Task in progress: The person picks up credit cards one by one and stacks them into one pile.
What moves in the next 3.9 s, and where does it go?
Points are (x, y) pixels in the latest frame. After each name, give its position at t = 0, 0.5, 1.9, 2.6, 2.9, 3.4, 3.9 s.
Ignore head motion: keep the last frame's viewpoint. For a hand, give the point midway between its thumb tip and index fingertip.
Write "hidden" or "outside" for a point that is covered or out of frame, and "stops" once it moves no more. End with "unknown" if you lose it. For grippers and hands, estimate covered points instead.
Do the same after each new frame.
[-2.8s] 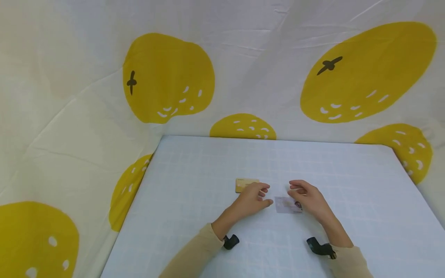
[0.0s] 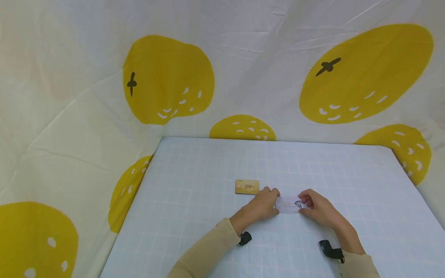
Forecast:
pale lilac credit card: (289, 204) (288, 201) (267, 191) (247, 184) stops
left hand: (280, 206) (281, 203) (259, 188) (238, 180) stops
right hand: (301, 205) (301, 201) (280, 188) (261, 180) (259, 181) stops

